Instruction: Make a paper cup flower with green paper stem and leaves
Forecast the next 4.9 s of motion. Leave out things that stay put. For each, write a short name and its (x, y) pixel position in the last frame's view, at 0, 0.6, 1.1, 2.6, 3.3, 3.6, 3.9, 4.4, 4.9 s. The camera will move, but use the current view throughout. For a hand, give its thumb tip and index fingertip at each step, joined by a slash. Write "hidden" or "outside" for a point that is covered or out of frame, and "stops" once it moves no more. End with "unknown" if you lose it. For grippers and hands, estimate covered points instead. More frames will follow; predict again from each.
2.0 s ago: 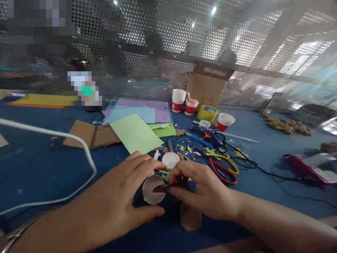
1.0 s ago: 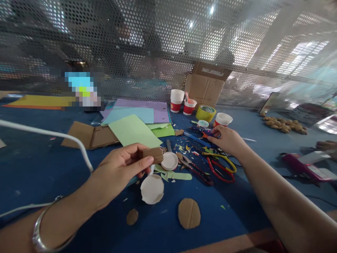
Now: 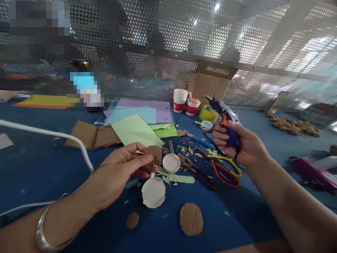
small brown cardboard piece: (153, 155) (155, 154) (156, 154) (158, 158) (157, 156) (158, 158) (158, 161) (158, 159) (157, 157)
blue hot glue gun: (225, 117) (233, 114) (203, 142) (193, 153) (194, 153) (195, 153) (195, 154) (196, 154) (196, 152)
left hand: (159, 154)/(151, 159) (161, 155)/(155, 156) (162, 156)/(152, 157) (163, 160)/(151, 162) stops
right hand: (224, 122)/(223, 124) (229, 127)/(225, 126) (197, 157)/(196, 162) (194, 161)/(202, 169) (194, 158)/(201, 166) (195, 159)/(202, 167) (195, 159)/(202, 169) (196, 159)/(202, 166) (196, 158)/(202, 165)

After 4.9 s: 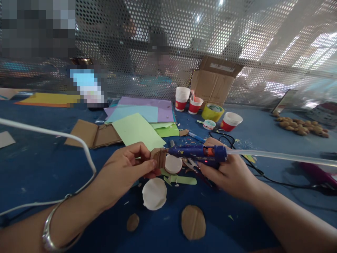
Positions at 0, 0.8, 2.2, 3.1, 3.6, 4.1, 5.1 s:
small brown cardboard piece: (158, 158) (161, 165) (157, 161) (156, 160) (156, 160) (156, 159) (157, 153)
blue hot glue gun: (200, 153) (199, 156) (199, 156) (198, 157) (197, 159) (197, 159) (211, 131)
left hand: (164, 162)/(148, 162) (165, 166)/(154, 167) (163, 164)/(151, 166) (161, 161)/(149, 165) (162, 161)/(149, 164) (161, 159)/(149, 164) (158, 153)/(152, 159)
right hand: (200, 159)/(205, 167) (201, 162)/(209, 167) (200, 161)/(209, 168) (198, 162)/(203, 170) (198, 163)/(206, 171) (199, 162)/(207, 171) (204, 139)/(216, 152)

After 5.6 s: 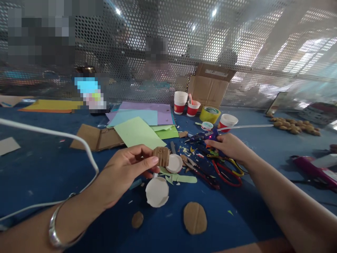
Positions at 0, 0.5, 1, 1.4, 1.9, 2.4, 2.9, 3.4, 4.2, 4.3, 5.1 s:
small brown cardboard piece: (161, 156) (161, 155) (161, 155) (161, 156) (157, 155) (164, 163) (168, 167) (170, 171) (171, 173) stops
blue hot glue gun: (207, 137) (213, 144) stops
long green paper leaf strip: (184, 179) (184, 179) (184, 179) (184, 180) (189, 176) (178, 171) (176, 174) (176, 176) (177, 172) stops
left hand: (162, 158)/(158, 163) (163, 156)/(157, 162) (161, 157)/(157, 163) (161, 156)/(158, 160) (158, 154)/(155, 156) (166, 163)/(163, 161) (172, 166)/(170, 166) (174, 172)/(175, 173) (174, 170)/(172, 173) (174, 170)/(172, 175) (177, 174)/(174, 177)
right hand: (204, 141)/(218, 151) (193, 159)/(199, 158) (189, 175)/(188, 172) (186, 181)/(185, 178) (193, 173)/(191, 174) (186, 169)/(182, 171) (183, 168)/(182, 168) (181, 171)/(182, 170) (184, 169)/(182, 165) stops

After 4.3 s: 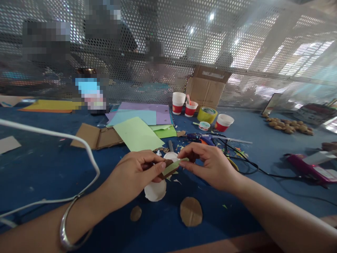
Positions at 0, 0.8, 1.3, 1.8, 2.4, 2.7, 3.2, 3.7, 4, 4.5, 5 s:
small brown cardboard piece: (167, 167) (168, 169) (169, 171) (167, 171) (167, 162) (169, 170) (169, 173) (162, 156) (157, 153) (155, 148) (154, 147)
long green paper leaf strip: (173, 166) (173, 168) (172, 170) (173, 169) (174, 155) (176, 160) (181, 159) (165, 140) (156, 137) (152, 134) (151, 132)
left hand: (170, 164)/(168, 170) (173, 168)/(171, 172) (172, 165)/(170, 177) (172, 177)/(171, 177) (171, 161)/(167, 152) (168, 165)/(168, 154) (170, 162)/(170, 172) (168, 159)/(165, 161) (161, 154)/(159, 154) (156, 148)/(154, 149) (157, 147)/(154, 149)
right hand: (180, 163)/(179, 161) (180, 164)/(178, 162) (179, 165)/(178, 163) (179, 165)/(178, 164) (181, 162)/(180, 142) (179, 169)/(174, 151) (177, 176)/(179, 174) (186, 157)/(187, 156) (195, 156)/(194, 158) (205, 141)/(211, 144) (204, 142)/(212, 145)

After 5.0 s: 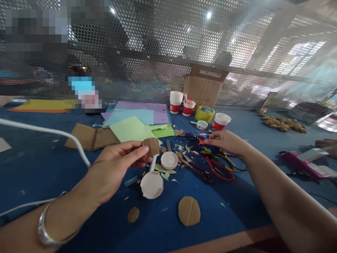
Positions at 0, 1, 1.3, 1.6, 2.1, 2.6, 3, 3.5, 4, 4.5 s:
small brown cardboard piece: (151, 147) (152, 148) (154, 148) (154, 148) (155, 151) (155, 152) (154, 151) (155, 150) (156, 153) (155, 153)
blue hot glue gun: (201, 138) (212, 113) (214, 111) (208, 111) (187, 143) (186, 150) (187, 150) (188, 151) (189, 152) (190, 153)
left hand: (154, 147)/(151, 149) (153, 148)/(149, 152) (156, 148)/(151, 154) (155, 148)/(150, 152) (156, 149)/(150, 158) (158, 150)/(152, 158) (157, 148)/(150, 156) (157, 148)/(151, 155) (158, 150)/(151, 159) (158, 149)/(151, 158)
right hand: (201, 141)/(210, 144) (218, 123)/(215, 126) (220, 125)/(215, 128) (215, 132)/(215, 139) (189, 159)/(197, 167) (191, 161)/(191, 163) (192, 160)/(197, 164) (193, 160)/(197, 163) (194, 160)/(200, 164) (195, 162)/(202, 165)

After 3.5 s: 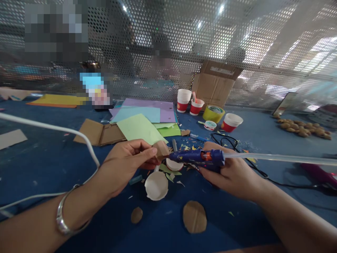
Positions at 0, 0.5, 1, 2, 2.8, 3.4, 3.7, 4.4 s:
small brown cardboard piece: (161, 150) (163, 154) (162, 154) (160, 150) (163, 154) (162, 154) (154, 142) (156, 148)
blue hot glue gun: (200, 157) (201, 158) (202, 158) (201, 160) (200, 159) (208, 148) (212, 133) (204, 139)
left hand: (163, 149)/(157, 155) (165, 152)/(157, 160) (164, 150)/(157, 158) (162, 148)/(154, 156) (165, 151)/(160, 160) (162, 151)/(156, 159) (154, 141)/(150, 145) (157, 146)/(152, 152)
right hand: (202, 164)/(206, 168) (203, 164)/(209, 169) (204, 166)/(212, 170) (204, 165)/(207, 169) (203, 165)/(209, 169) (204, 158)/(206, 163) (205, 141)/(222, 152) (201, 147)/(205, 149)

